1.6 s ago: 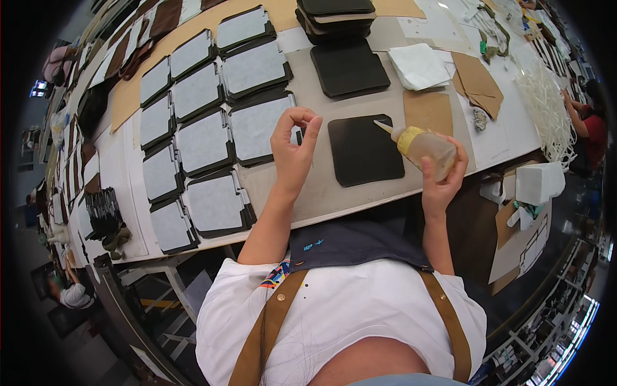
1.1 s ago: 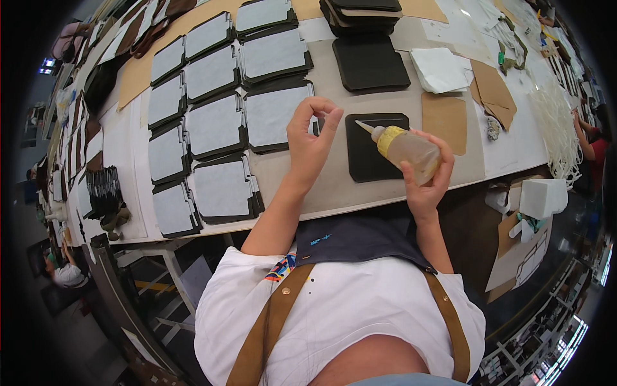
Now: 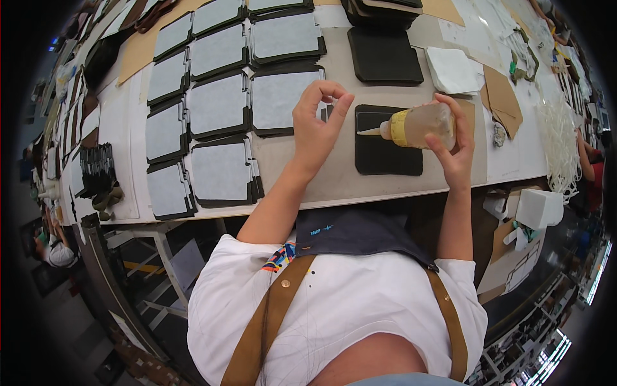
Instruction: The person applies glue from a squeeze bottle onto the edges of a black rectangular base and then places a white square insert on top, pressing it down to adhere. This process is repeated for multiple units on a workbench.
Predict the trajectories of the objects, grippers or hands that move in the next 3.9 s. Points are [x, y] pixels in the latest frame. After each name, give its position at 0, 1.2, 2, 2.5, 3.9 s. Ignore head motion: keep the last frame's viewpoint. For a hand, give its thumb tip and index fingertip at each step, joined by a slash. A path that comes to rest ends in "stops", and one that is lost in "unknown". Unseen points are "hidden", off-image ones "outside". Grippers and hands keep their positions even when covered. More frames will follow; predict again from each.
glue squeeze bottle with yellow label: [419, 127] [472, 120] [471, 136] [475, 144] [462, 205]
right hand: [423, 136]/[438, 98] [487, 126]/[494, 105] [481, 143]/[492, 116] [484, 154]/[495, 124] [473, 220]/[487, 204]

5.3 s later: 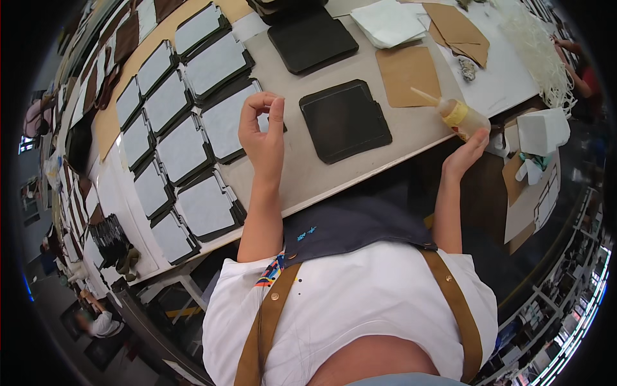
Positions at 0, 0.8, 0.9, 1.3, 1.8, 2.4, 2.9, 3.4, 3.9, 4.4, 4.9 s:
white square insert sheet: [388, 22] [383, 21] [384, 21] [382, 22] [414, 1] [366, 72] [357, 111] [357, 123] [346, 118] stops
left hand: [279, 101]/[276, 105] [287, 100]/[283, 105] [287, 100]/[284, 105] [339, 86]/[334, 86] [388, 53]/[387, 30] [343, 62]/[360, 61] [320, 93]/[337, 85] [316, 106]/[329, 89] [325, 139]/[314, 111] [324, 140]/[316, 120] [325, 141]/[316, 120]
right hand: [484, 132]/[485, 123] [390, 35]/[394, 35] [391, 34]/[396, 34] [394, 33]/[396, 33] [440, 2]/[436, 5] [375, 124]/[365, 104] [389, 99]/[384, 92] [382, 107]/[378, 105] [370, 107]/[376, 107] [367, 107]/[375, 106] [367, 108]/[368, 94]

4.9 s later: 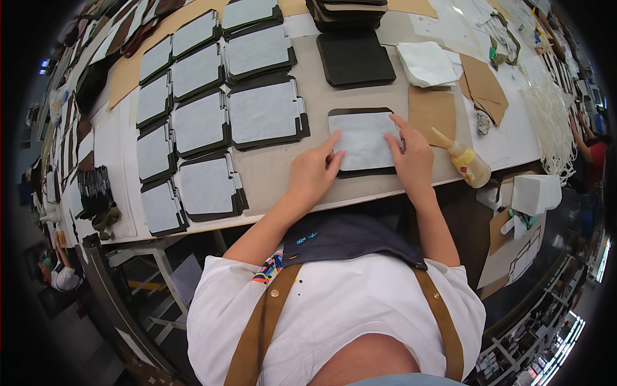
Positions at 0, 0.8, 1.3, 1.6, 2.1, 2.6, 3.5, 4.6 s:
black rectangular base: [363, 141] [363, 141] [363, 141] [363, 141] [363, 141] [361, 140] [173, 115] hidden
white square insert sheet: [364, 141] [362, 142] [363, 141] [363, 141] [363, 141] [360, 138] [173, 115] hidden
left hand: [341, 156]/[338, 133] [338, 157]/[336, 132] [350, 156]/[343, 118] [345, 161]/[334, 120] [338, 185]/[337, 145] [318, 164]/[324, 148] [152, 112]/[154, 113] [309, 102]/[304, 99]
right hand: [388, 136]/[392, 124] [387, 138]/[389, 127] [369, 152]/[385, 110] [373, 165]/[397, 117] [372, 192]/[383, 155] [356, 175]/[361, 168] [374, 163]/[378, 154] [481, 170]/[488, 162]

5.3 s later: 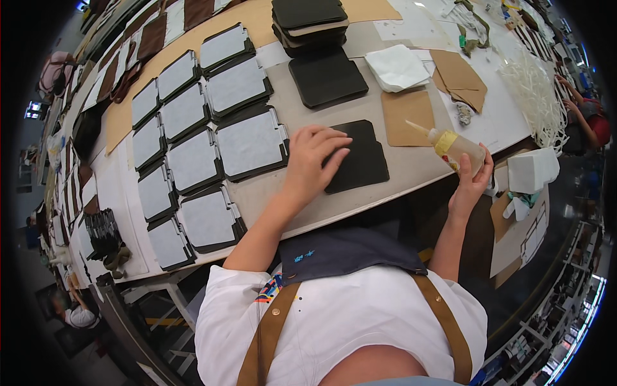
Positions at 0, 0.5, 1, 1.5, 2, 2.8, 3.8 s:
glue squeeze bottle with yellow label: [457, 152] [501, 161] [428, 150] [422, 150] [417, 151] [370, 154] [370, 128]
left hand: [346, 154]/[346, 141] [398, 174]/[394, 148] [314, 133]/[315, 129] [307, 133]/[307, 131] [306, 132]/[305, 131] [305, 133]/[306, 130] [297, 131]/[297, 125]
right hand: [464, 154]/[482, 144] [499, 165]/[514, 167] [432, 155]/[453, 138] [421, 153]/[447, 139] [416, 156]/[442, 139] [361, 165]/[392, 136] [376, 132]/[383, 96]

